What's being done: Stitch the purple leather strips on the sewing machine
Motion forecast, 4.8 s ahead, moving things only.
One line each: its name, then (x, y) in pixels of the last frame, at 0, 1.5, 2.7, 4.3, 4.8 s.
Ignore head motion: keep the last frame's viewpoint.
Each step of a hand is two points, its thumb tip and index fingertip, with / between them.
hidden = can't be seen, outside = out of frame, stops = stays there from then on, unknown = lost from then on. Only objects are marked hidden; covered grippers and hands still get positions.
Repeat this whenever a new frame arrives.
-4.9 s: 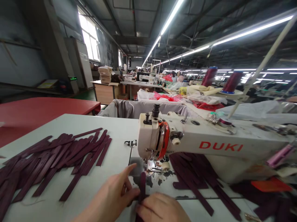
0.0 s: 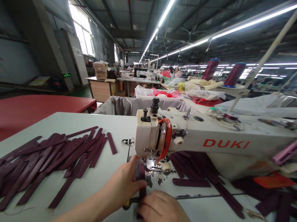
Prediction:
purple leather strip: (142, 188) (143, 165) (116, 149) stops
purple leather strip: (191, 183) (184, 178) hidden (144, 163) (144, 174)
left hand: (141, 183)/(141, 167) (136, 187)/(151, 171) (123, 180)/(138, 170) (131, 191)/(151, 178) unknown

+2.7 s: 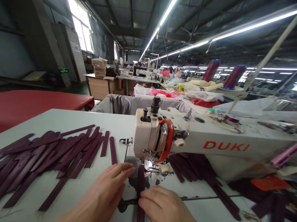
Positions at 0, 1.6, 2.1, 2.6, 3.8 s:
purple leather strip: hidden (143, 165) (142, 175) (142, 187) (143, 163)
left hand: (120, 180)/(136, 171) (128, 192)/(149, 179) unknown

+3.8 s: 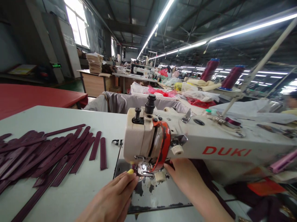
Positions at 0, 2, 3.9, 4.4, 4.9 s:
purple leather strip: (135, 170) (107, 146) stops
purple leather strip: (169, 164) (136, 201) hidden (126, 190) (133, 190)
left hand: (126, 196)/(143, 179) (127, 189)/(134, 179) unknown
right hand: (169, 163)/(167, 166) (136, 218)/(132, 214) (155, 204)/(146, 216) outside/(119, 218) (136, 207)/(133, 216)

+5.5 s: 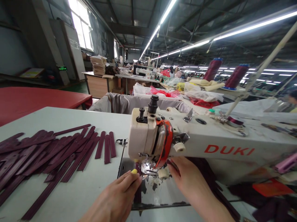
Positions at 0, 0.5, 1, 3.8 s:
purple leather strip: (138, 171) (137, 169) (125, 151) (114, 143)
purple leather strip: (174, 165) (176, 169) (144, 218) (135, 194)
left hand: (129, 194)/(147, 179) (131, 196)/(148, 178) (128, 160)/(132, 168) (132, 192)/(136, 172)
right hand: (169, 168)/(163, 167) (178, 170)/(172, 172) (152, 213)/(140, 212) unknown

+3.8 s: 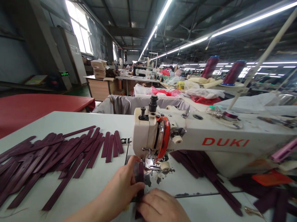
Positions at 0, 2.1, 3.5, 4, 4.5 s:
purple leather strip: (140, 187) (133, 153) (123, 138) stops
purple leather strip: hidden (144, 195) (142, 165) (142, 175) (141, 185)
left hand: (138, 186)/(140, 168) (132, 154)/(136, 161) (133, 189)/(149, 174) unknown

